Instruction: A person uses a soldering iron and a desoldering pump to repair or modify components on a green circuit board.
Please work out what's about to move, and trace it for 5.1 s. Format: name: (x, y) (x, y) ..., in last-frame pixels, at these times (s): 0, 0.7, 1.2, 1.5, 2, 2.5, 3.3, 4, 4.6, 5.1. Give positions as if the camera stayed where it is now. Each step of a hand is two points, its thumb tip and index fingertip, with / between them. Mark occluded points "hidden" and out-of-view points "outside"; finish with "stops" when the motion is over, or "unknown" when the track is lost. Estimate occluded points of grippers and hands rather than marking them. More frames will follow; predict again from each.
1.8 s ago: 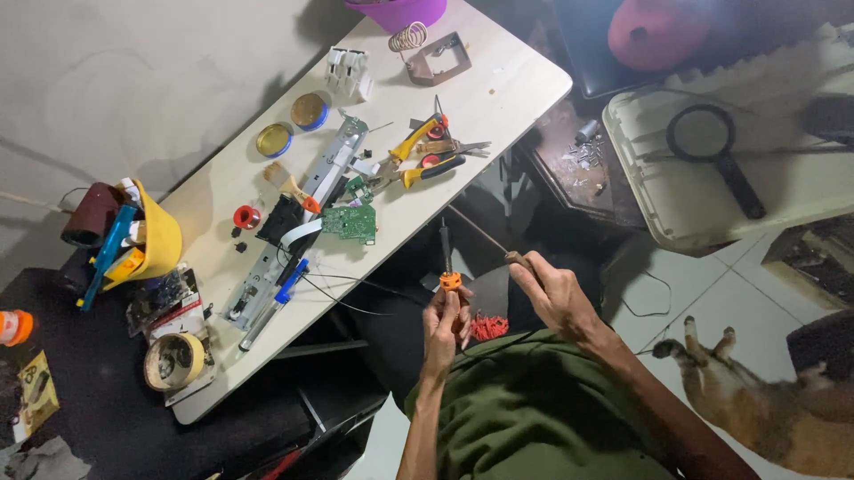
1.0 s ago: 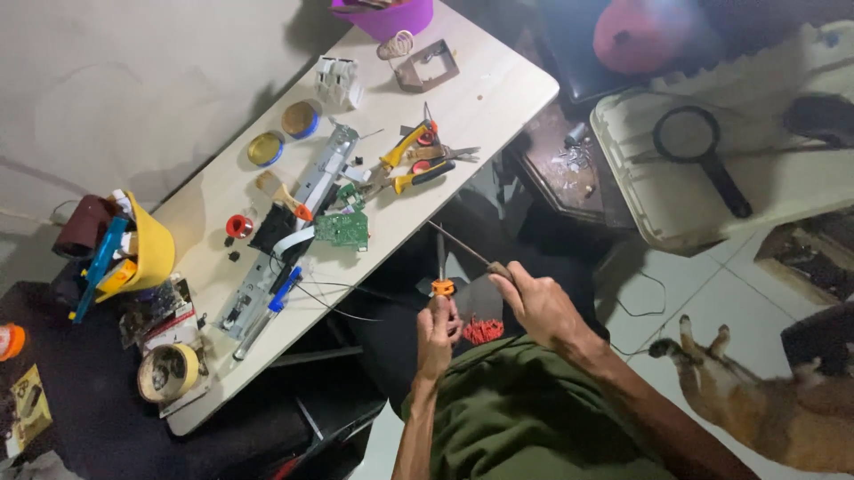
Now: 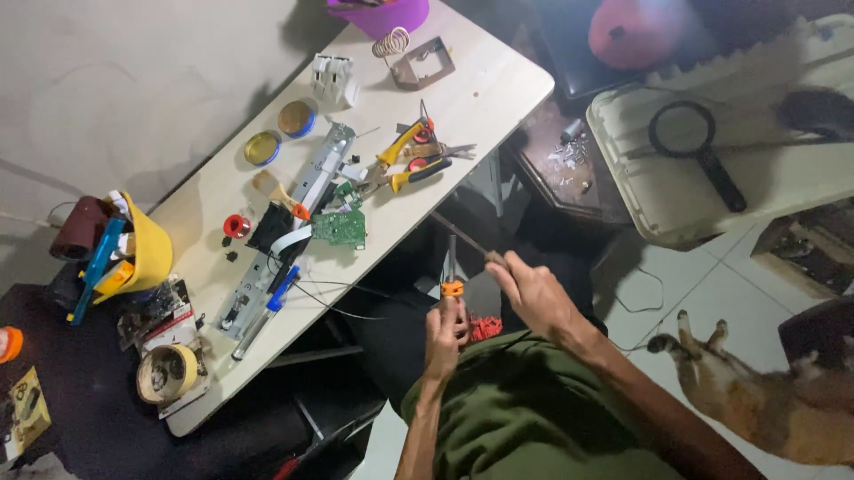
left hand: (460, 297)/(466, 319) (451, 298)/(467, 320) (452, 296)/(466, 320) (444, 293)/(465, 315) (439, 288)/(460, 303) (443, 291)/(462, 308) (448, 291)/(467, 312) (442, 294)/(460, 315) (434, 289)/(454, 309) (436, 290)/(456, 307)
right hand: (491, 271)/(508, 283) (492, 268)/(510, 283) (491, 268)/(506, 284) (501, 260)/(509, 277) (497, 268)/(509, 282) (491, 271)/(505, 277) (488, 266)/(503, 273) (483, 272)/(500, 282) (507, 262)/(518, 278) (495, 271)/(510, 283)

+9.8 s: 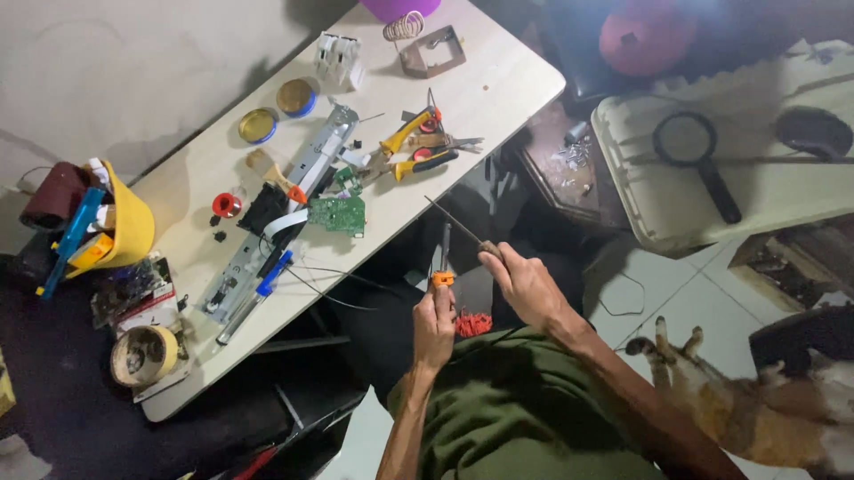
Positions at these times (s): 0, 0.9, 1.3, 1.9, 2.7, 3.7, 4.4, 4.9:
metal file with brown handle: (478, 240) (495, 229) (488, 244) (486, 243) (478, 247) (471, 233) (488, 244) (479, 248)
right hand: (485, 260)/(500, 273) (503, 249)/(498, 247) (497, 267)/(506, 267) (493, 264)/(507, 268) (487, 265)/(500, 268) (480, 247)/(492, 258) (506, 273)/(491, 242) (498, 280)/(483, 246)

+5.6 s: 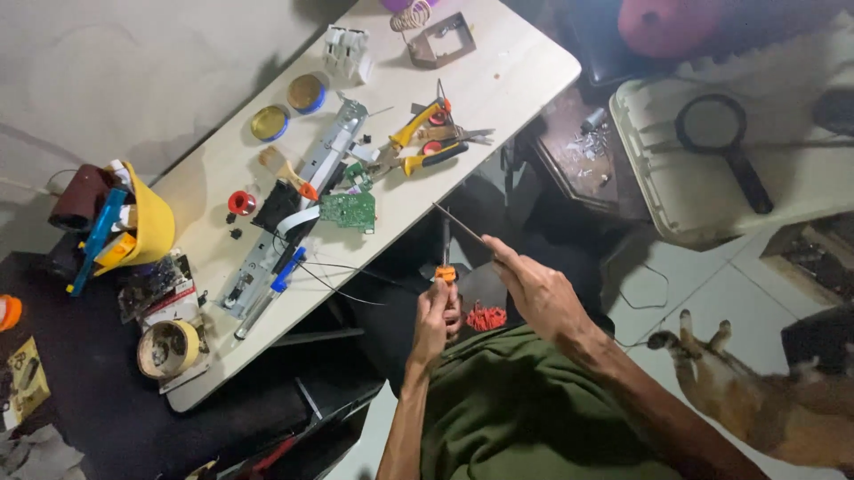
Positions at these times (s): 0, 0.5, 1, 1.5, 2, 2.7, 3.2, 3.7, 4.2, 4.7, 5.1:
metal file with brown handle: (484, 243) (479, 242) (473, 240) (470, 226) (504, 230) (494, 241) (485, 245) (486, 250) (487, 252) (503, 232) (490, 246)
left hand: (443, 279)/(457, 304) (440, 280)/(457, 305) (438, 283)/(458, 306) (442, 287)/(463, 309) (438, 288)/(461, 294) (453, 285)/(463, 295) (445, 284)/(457, 295) (449, 287)/(462, 303) (439, 281)/(454, 298) (434, 274)/(462, 299) (449, 286)/(455, 286)
right hand: (499, 268)/(484, 234) (495, 267)/(480, 234) (487, 267)/(471, 234) (486, 254)/(475, 223) (518, 249)/(509, 228) (510, 272)/(490, 235) (501, 274)/(478, 238) (498, 277)/(476, 237) (503, 276)/(483, 236) (508, 266)/(500, 226) (507, 271)/(487, 238)

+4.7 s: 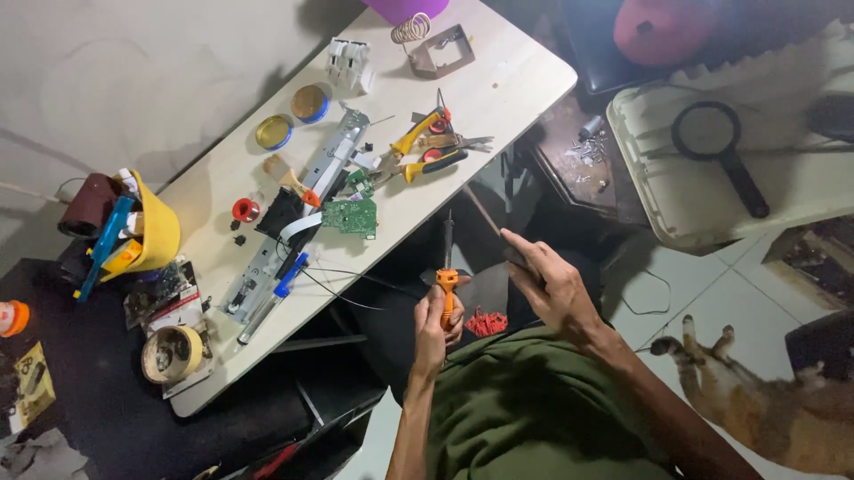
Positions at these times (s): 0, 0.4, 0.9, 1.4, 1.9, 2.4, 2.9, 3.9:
metal file with brown handle: (503, 236) (491, 250) (476, 250) (483, 257) (482, 252) (478, 252) (506, 231) (499, 257)
left hand: (436, 279)/(464, 303) (450, 290)/(457, 290) (441, 293)/(447, 293) (445, 295)/(449, 296) (449, 299)/(448, 299) (450, 300)/(446, 293) (426, 295)/(455, 290) (451, 291)/(465, 294)
right hand: (508, 270)/(500, 230) (507, 274)/(487, 242) (495, 271)/(473, 240) (493, 278)/(481, 250) (489, 272)/(481, 245) (487, 269)/(478, 245) (505, 260)/(506, 241) (504, 276)/(515, 276)

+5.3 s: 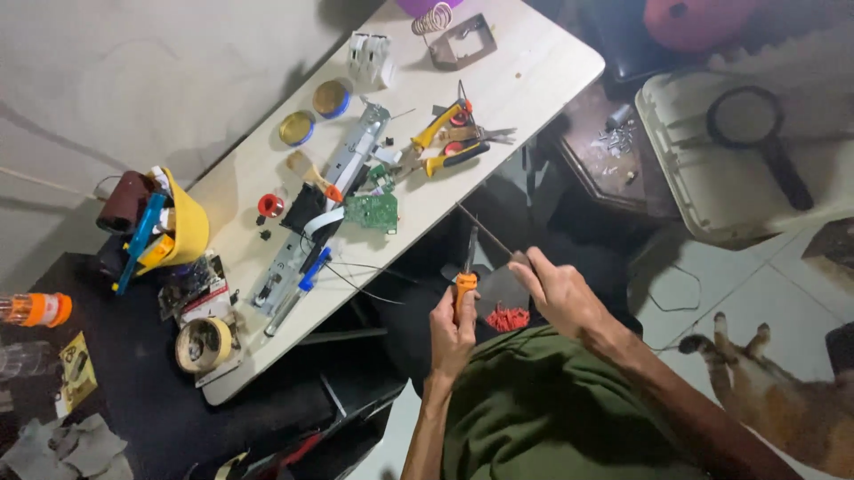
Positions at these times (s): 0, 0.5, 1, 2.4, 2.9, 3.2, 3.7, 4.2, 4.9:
metal file with brown handle: (510, 252) (503, 254) (499, 250) (508, 240) (506, 249) (504, 252) (499, 260) (494, 251) (497, 238)
left hand: (471, 297)/(480, 305) (469, 299)/(478, 306) (465, 299)/(477, 310) (471, 291)/(471, 285) (471, 293)/(483, 295) stops
right hand: (515, 270)/(526, 273) (508, 267)/(522, 274) (502, 261)/(515, 274) (511, 254)/(532, 276) (504, 253)/(526, 276) (506, 258)/(529, 283) (496, 258)/(519, 285) (498, 258)/(517, 281) (500, 251)/(519, 279)

